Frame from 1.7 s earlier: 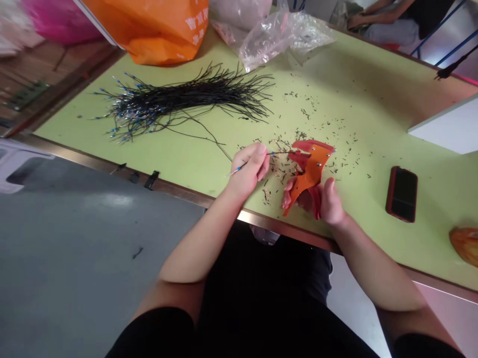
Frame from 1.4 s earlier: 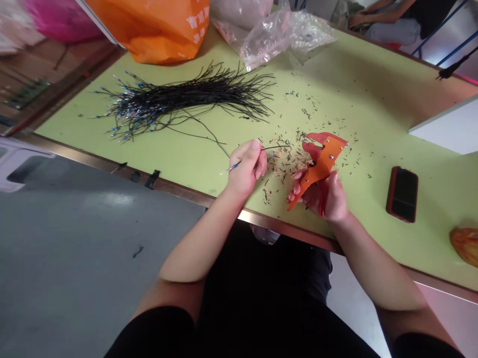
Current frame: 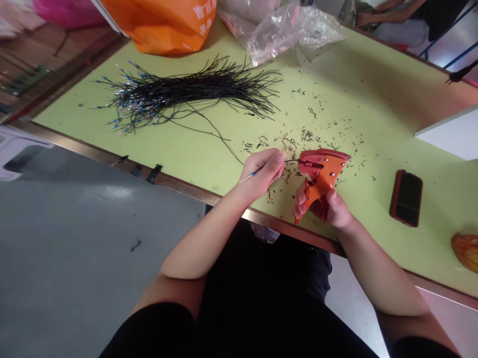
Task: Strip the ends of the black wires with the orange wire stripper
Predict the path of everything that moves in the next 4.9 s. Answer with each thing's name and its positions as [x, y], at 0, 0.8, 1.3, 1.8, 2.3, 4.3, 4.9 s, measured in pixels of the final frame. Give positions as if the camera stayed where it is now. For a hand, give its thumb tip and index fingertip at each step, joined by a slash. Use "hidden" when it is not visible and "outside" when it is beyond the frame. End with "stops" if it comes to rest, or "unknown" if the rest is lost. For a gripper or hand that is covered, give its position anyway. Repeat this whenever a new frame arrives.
orange wire stripper: [324, 177] [321, 176] [366, 168] [329, 177] [328, 171] stops
black wire with blue tip: [267, 166] [267, 164] [262, 166] [262, 180] [273, 189] [290, 199] [290, 199]
left hand: [286, 152]/[274, 179] [284, 150]/[274, 176] [275, 153]/[272, 175] [271, 171]/[276, 182] [290, 176]/[279, 187] [311, 183]/[289, 197] [311, 184]/[288, 196]
right hand: [332, 190]/[300, 204] [328, 188]/[307, 206] [395, 181]/[329, 183] [347, 195]/[294, 191] [335, 186]/[296, 180] [331, 181]/[295, 189] [335, 180]/[303, 195]

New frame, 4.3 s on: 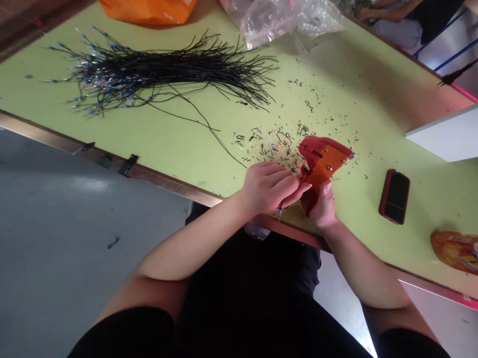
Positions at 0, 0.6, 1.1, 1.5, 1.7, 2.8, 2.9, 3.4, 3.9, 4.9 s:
orange wire stripper: [320, 169] [323, 167] [322, 166] [324, 167] [327, 166] [325, 165] [324, 166] [328, 164] [319, 175] [312, 175]
black wire with blue tip: [285, 197] [284, 197] [284, 194] [281, 191] [279, 190] [284, 192] [284, 193] [272, 184] [258, 159] [264, 169]
left hand: [308, 181]/[283, 195] [307, 182]/[283, 194] [304, 176]/[281, 192] [299, 174]/[278, 190] [298, 172]/[278, 190] [306, 176]/[278, 194] [305, 176]/[278, 194] [294, 166]/[282, 181] [272, 139]/[269, 171] [286, 151]/[276, 176]
right hand: [328, 179]/[290, 186] [333, 178]/[298, 192] [335, 178]/[294, 188] [338, 180]/[291, 186] [345, 179]/[292, 185] [329, 176]/[298, 193] [329, 176]/[300, 196] [356, 171]/[301, 184] [349, 180]/[292, 199] [332, 185]/[290, 202]

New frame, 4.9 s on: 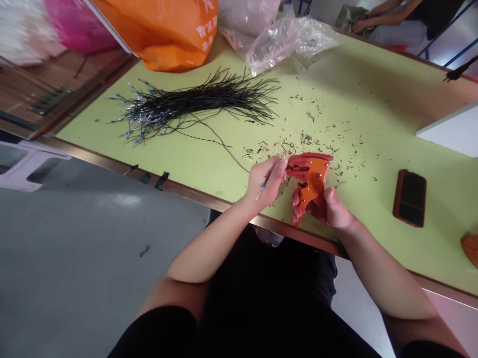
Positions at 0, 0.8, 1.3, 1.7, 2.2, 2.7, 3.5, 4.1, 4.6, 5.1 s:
orange wire stripper: [313, 180] [314, 179] [333, 174] [317, 174] [315, 174] [317, 173] [315, 172] [318, 171] [321, 170] [322, 168]
black wire with blue tip: [269, 177] [267, 175] [265, 176] [283, 190] [283, 194] [284, 191] [286, 194] [290, 195] [296, 195] [296, 197]
left hand: [286, 161]/[280, 183] [274, 157]/[273, 178] [279, 159]/[274, 178] [297, 176]/[286, 190] [294, 180]/[288, 190] [300, 176]/[291, 183] [296, 178]/[288, 191] [292, 183]/[294, 190] stops
right hand: [331, 187]/[296, 206] [346, 187]/[302, 203] [341, 186]/[304, 188] [328, 185]/[289, 188] [322, 186]/[291, 182] [324, 184]/[293, 184] [321, 184]/[291, 181] [328, 182]/[294, 180] [326, 181]/[299, 179] [323, 180]/[300, 176]

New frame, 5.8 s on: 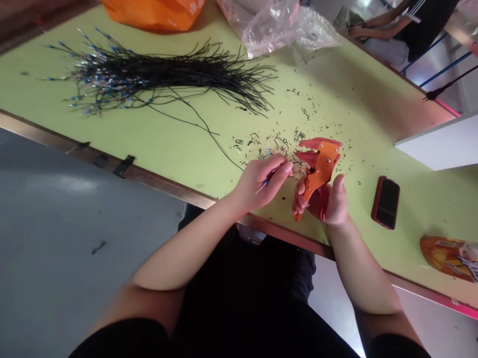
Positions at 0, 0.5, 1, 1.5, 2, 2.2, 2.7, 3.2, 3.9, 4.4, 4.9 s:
orange wire stripper: [320, 171] [312, 178] [308, 180] [324, 168] [319, 169] [326, 169] [343, 172] [322, 170] [311, 181] [312, 180] [319, 178]
black wire with blue tip: [269, 179] [265, 176] [263, 170] [274, 176] [279, 179] [281, 181] [282, 175] [262, 157] [266, 157] [265, 156] [254, 151]
left hand: [292, 166]/[287, 180] [288, 163]/[277, 181] [275, 164]/[274, 177] [298, 166]/[276, 189] [302, 174]/[280, 190] [303, 175]/[279, 189] [303, 176]/[285, 187] [283, 153]/[272, 165] [284, 152]/[272, 168] [283, 150]/[272, 167] [251, 133]/[251, 154]
right hand: [347, 173]/[301, 194] [336, 183]/[297, 205] [322, 187]/[293, 204] [301, 184]/[295, 177] [297, 184]/[290, 182] [297, 182]/[297, 180] [304, 186]/[309, 183] [315, 185]/[300, 185] [313, 191]/[293, 205] [312, 188]/[296, 205] [337, 185]/[309, 201]

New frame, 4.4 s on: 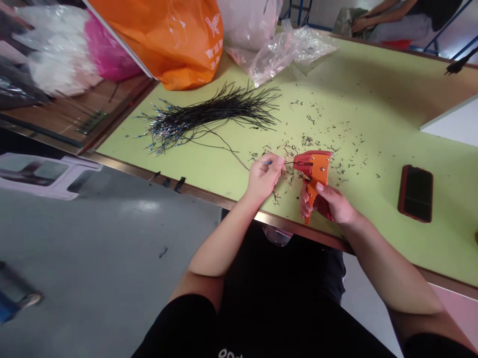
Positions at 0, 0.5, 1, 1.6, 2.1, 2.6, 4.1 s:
black wire with blue tip: [273, 162] [264, 160] [277, 172] [284, 176] [283, 175] [284, 175] hidden
left hand: [284, 156]/[281, 170] [258, 147]/[263, 163] [292, 167]/[287, 173] [298, 171]/[292, 183] [297, 168]/[292, 182] [296, 168]/[288, 181] [312, 186]/[295, 191]
right hand: [315, 183]/[306, 201] [335, 178]/[316, 196] [337, 179]/[300, 188] [335, 178]/[295, 185] [329, 179]/[294, 181] [328, 178]/[295, 182] [323, 184]/[304, 202]

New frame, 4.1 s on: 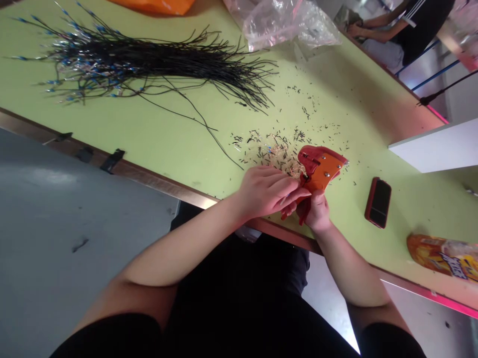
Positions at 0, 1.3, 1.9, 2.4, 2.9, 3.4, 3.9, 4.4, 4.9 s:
orange wire stripper: [319, 173] [351, 173] [310, 183] [309, 182] [311, 183] [379, 166] [340, 169] [307, 178] [308, 178]
black wire with blue tip: hidden [259, 151] [274, 161] [269, 163] [268, 161] [255, 149] [261, 155] [269, 166] [264, 163]
left hand: [309, 192]/[288, 194] [267, 135]/[262, 161] [290, 159]/[275, 174] [288, 159]/[270, 176] [285, 160]/[269, 178] [259, 135]/[255, 163] [277, 150]/[264, 165] [284, 161]/[273, 170] [280, 156]/[269, 166]
right hand: [323, 191]/[292, 205] [382, 180]/[322, 192] [334, 190]/[291, 209] [322, 194]/[296, 210] [324, 201]/[294, 208] [394, 166]/[354, 174] [344, 178]/[310, 181] [310, 189]/[287, 198] [330, 193]/[284, 189]

